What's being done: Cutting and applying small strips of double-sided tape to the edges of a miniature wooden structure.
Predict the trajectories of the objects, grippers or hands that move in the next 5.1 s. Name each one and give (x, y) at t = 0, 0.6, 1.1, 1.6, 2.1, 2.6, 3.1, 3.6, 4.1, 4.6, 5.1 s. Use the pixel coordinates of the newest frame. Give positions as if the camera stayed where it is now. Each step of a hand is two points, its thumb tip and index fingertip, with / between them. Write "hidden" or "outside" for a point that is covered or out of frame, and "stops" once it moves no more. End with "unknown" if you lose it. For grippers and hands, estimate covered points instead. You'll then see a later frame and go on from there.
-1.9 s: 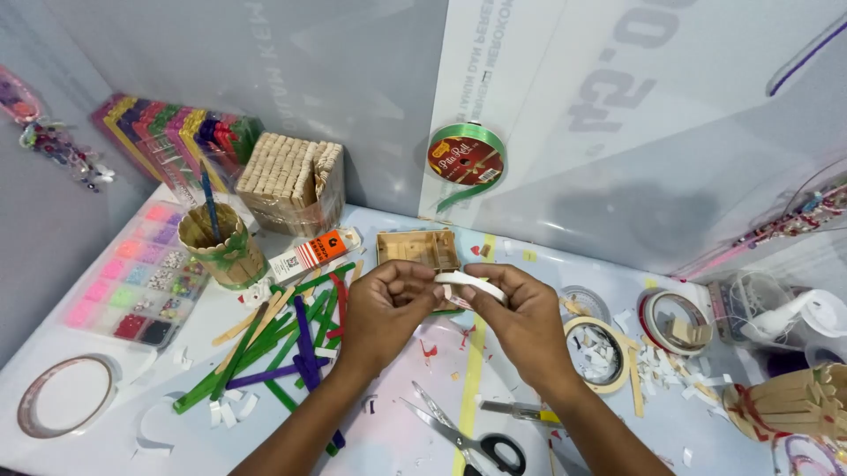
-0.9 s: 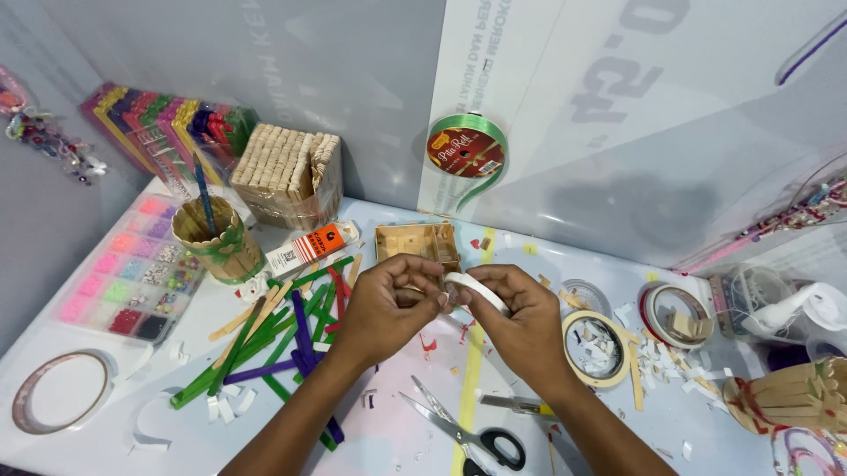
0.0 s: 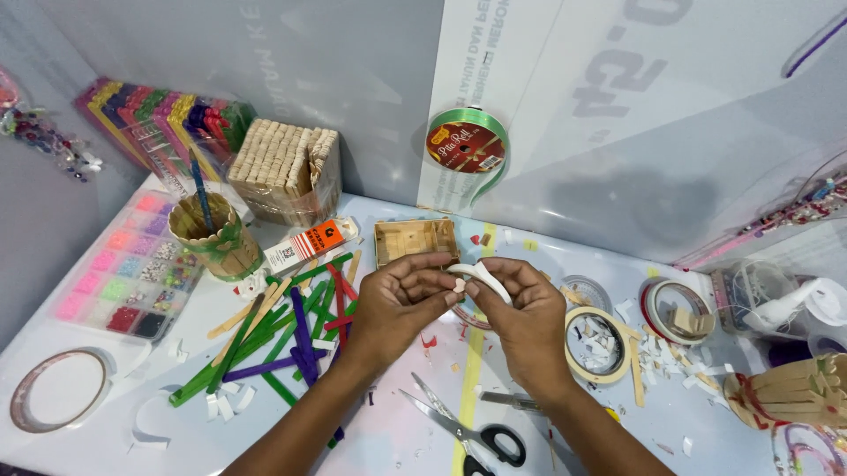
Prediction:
left hand: (459, 300)/(450, 258) (452, 290)/(440, 265) (448, 288)/(436, 267) (445, 290)/(435, 267) (447, 297)/(443, 269) (454, 297)/(444, 269) (451, 298)/(446, 269) (451, 300)/(448, 269) (447, 295)/(444, 262) (447, 292)/(439, 257) (453, 298)/(444, 258)
right hand: (468, 289)/(478, 265) (470, 286)/(480, 264) (464, 288)/(463, 277) (464, 291)/(462, 283) (462, 289)/(455, 279) stops

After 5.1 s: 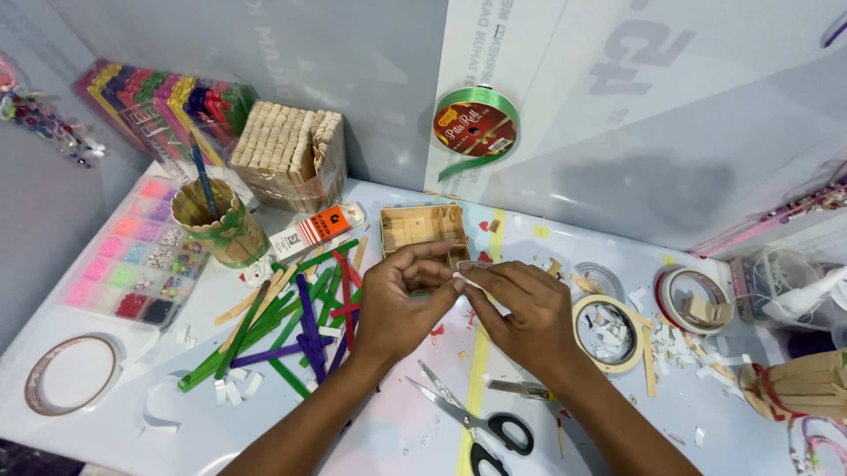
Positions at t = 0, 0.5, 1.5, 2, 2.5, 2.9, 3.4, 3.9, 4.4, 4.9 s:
white double-sided tape roll: (474, 282) (479, 280) (482, 242) (503, 242) (510, 246) (484, 242) (478, 245) (474, 243) (471, 241) (469, 238)
left hand: (459, 287)/(451, 246) (455, 280)/(442, 234) (461, 277)/(461, 245) (452, 278)/(459, 283) (472, 291)/(475, 291) (461, 283)/(462, 279) (461, 282)/(466, 284) (459, 278)/(463, 278) stops
right hand: (462, 279)/(459, 271) (470, 282)/(458, 264) (481, 284)/(475, 271) (495, 268)/(489, 275) (487, 269)/(486, 271) (471, 282)/(465, 268) (476, 298)/(476, 274) (530, 404)/(531, 389) (507, 431)/(509, 416) (490, 466)/(492, 429)

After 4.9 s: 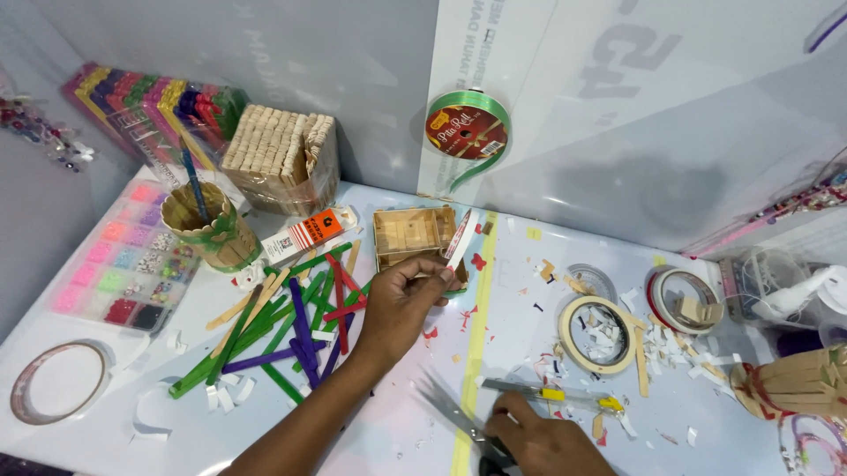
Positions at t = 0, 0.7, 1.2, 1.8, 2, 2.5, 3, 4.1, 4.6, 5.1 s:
white double-sided tape roll: (462, 239) (458, 242) (460, 241) (466, 243) (465, 243) (464, 246) (472, 250) (514, 320) (497, 300) (497, 300)
black-handled scissors: (476, 435) (505, 357) (504, 356) (484, 326) (481, 323) (491, 322) (495, 324) (566, 320) (528, 328) (500, 343)
small red cutout piece: hidden hidden hidden hidden hidden (458, 285) (460, 289) hidden (482, 286) (485, 297)
left hand: (448, 273)/(455, 277) (448, 278)/(455, 280) (448, 275)/(455, 279) (456, 283)/(461, 289) (458, 284)/(461, 289) (453, 288)/(457, 290) (459, 290)/(458, 298) (504, 332)/(496, 334) (477, 292)/(481, 295) (481, 302)/(485, 303)
right hand: (484, 467)/(486, 430) (504, 388)/(499, 360) (505, 390)/(500, 361) (479, 352)/(474, 328) (476, 347)/(472, 325) (490, 352)/(478, 328) (495, 356)/(486, 329) (588, 353)/(550, 320) (513, 357)/(512, 330) (484, 378)/(489, 341)

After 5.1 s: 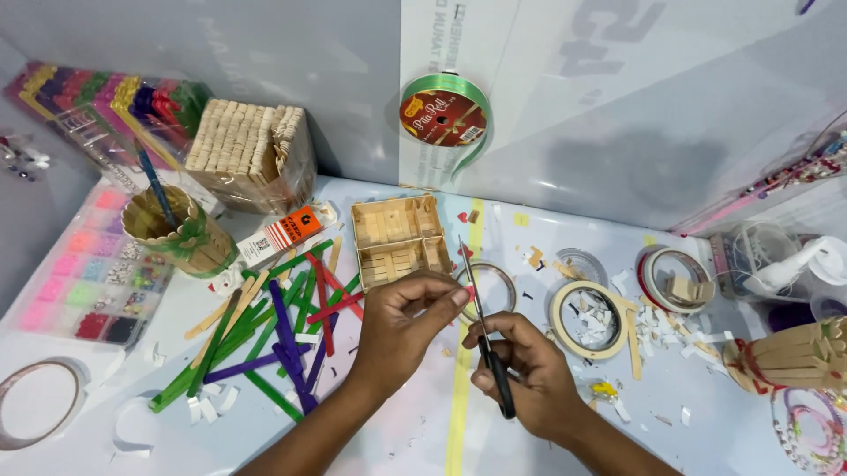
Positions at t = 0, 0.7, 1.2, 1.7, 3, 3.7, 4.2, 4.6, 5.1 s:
small red cutout piece: (470, 291) (469, 295) (468, 294) (469, 295) (456, 295) (459, 306) (459, 307) (459, 306) (455, 302)
left hand: (465, 297)/(470, 297) (467, 299)/(469, 303) (465, 298)/(467, 302) (465, 297)/(468, 303) (457, 297)/(431, 228) stops
right hand: (473, 373)/(477, 335) (475, 371)/(477, 329) (474, 372)/(475, 328) (473, 370)/(474, 329) (488, 376)/(473, 337) (498, 379)/(474, 344) (495, 380)/(473, 344) (491, 381)/(472, 343) (487, 382)/(471, 340)

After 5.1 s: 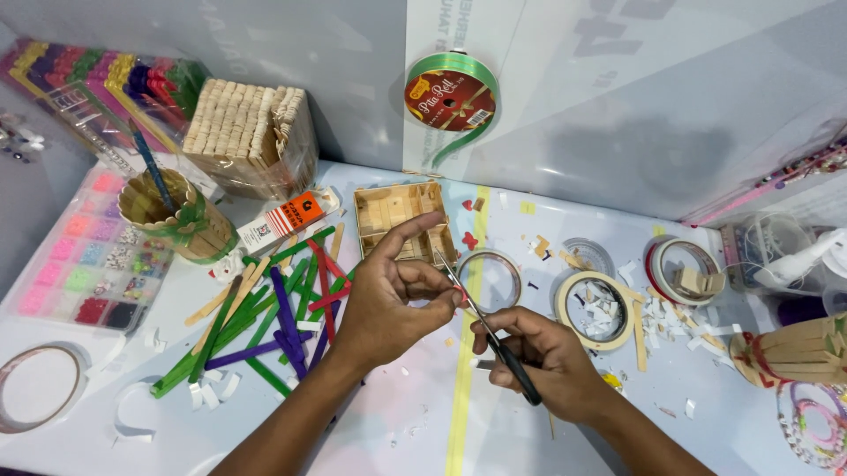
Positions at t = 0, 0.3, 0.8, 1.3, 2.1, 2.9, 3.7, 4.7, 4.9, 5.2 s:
black-handled scissors: (490, 333) (488, 332) (492, 302) (471, 276) (476, 258) (420, 299) (410, 306) (408, 309) (403, 301) (393, 291)
small red cutout piece: (459, 292) (460, 292) (438, 278) (490, 314) (447, 290) hidden hidden (433, 257) (429, 253) (423, 247)
left hand: (458, 296)/(440, 216) (461, 294)/(439, 217) (434, 272)/(427, 227) (486, 313)/(485, 272) (443, 284)/(430, 281) (431, 259)/(428, 240) (435, 285)/(428, 237) (428, 269)/(422, 222) (409, 256)/(395, 218) (373, 234)/(355, 216)
right hand: (490, 374)/(474, 331) (485, 373)/(475, 328) (481, 347)/(493, 293) (471, 310)/(501, 301) (468, 297)/(483, 291) (418, 330)/(429, 328) (410, 291)/(411, 268) (440, 280)/(434, 281) (410, 309)/(417, 310) (394, 350)/(391, 330)

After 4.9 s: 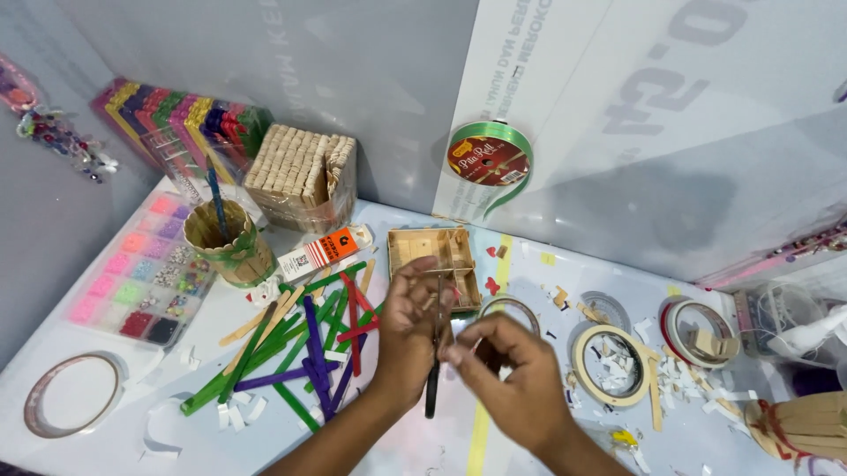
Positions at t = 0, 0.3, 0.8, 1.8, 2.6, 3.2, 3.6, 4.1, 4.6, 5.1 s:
black-handled scissors: (437, 344) (429, 334) (418, 338) (417, 334) (434, 341) (426, 336) (412, 326) (458, 360) (472, 342) (462, 376)
small red cutout piece: (467, 300) (460, 294) (449, 283) hidden (445, 274) (442, 272) (437, 270) (464, 295) stops
left hand: (445, 300)/(435, 264) (417, 279)/(400, 260) (447, 300)/(432, 249) (455, 299)/(452, 256) (442, 279)/(417, 248) (431, 273)/(406, 247) (429, 270)/(412, 248) (458, 301)/(436, 272) (462, 304)/(440, 271) (457, 300)/(434, 254)
right hand: (448, 353)/(455, 355) (425, 391)/(423, 371) (452, 340)/(448, 321) (578, 333)/(569, 329) (727, 421)/(710, 414) (703, 413)/(716, 422) (715, 420)/(722, 427) (501, 411)/(498, 357) (485, 351)/(483, 363) (500, 354)/(499, 361)

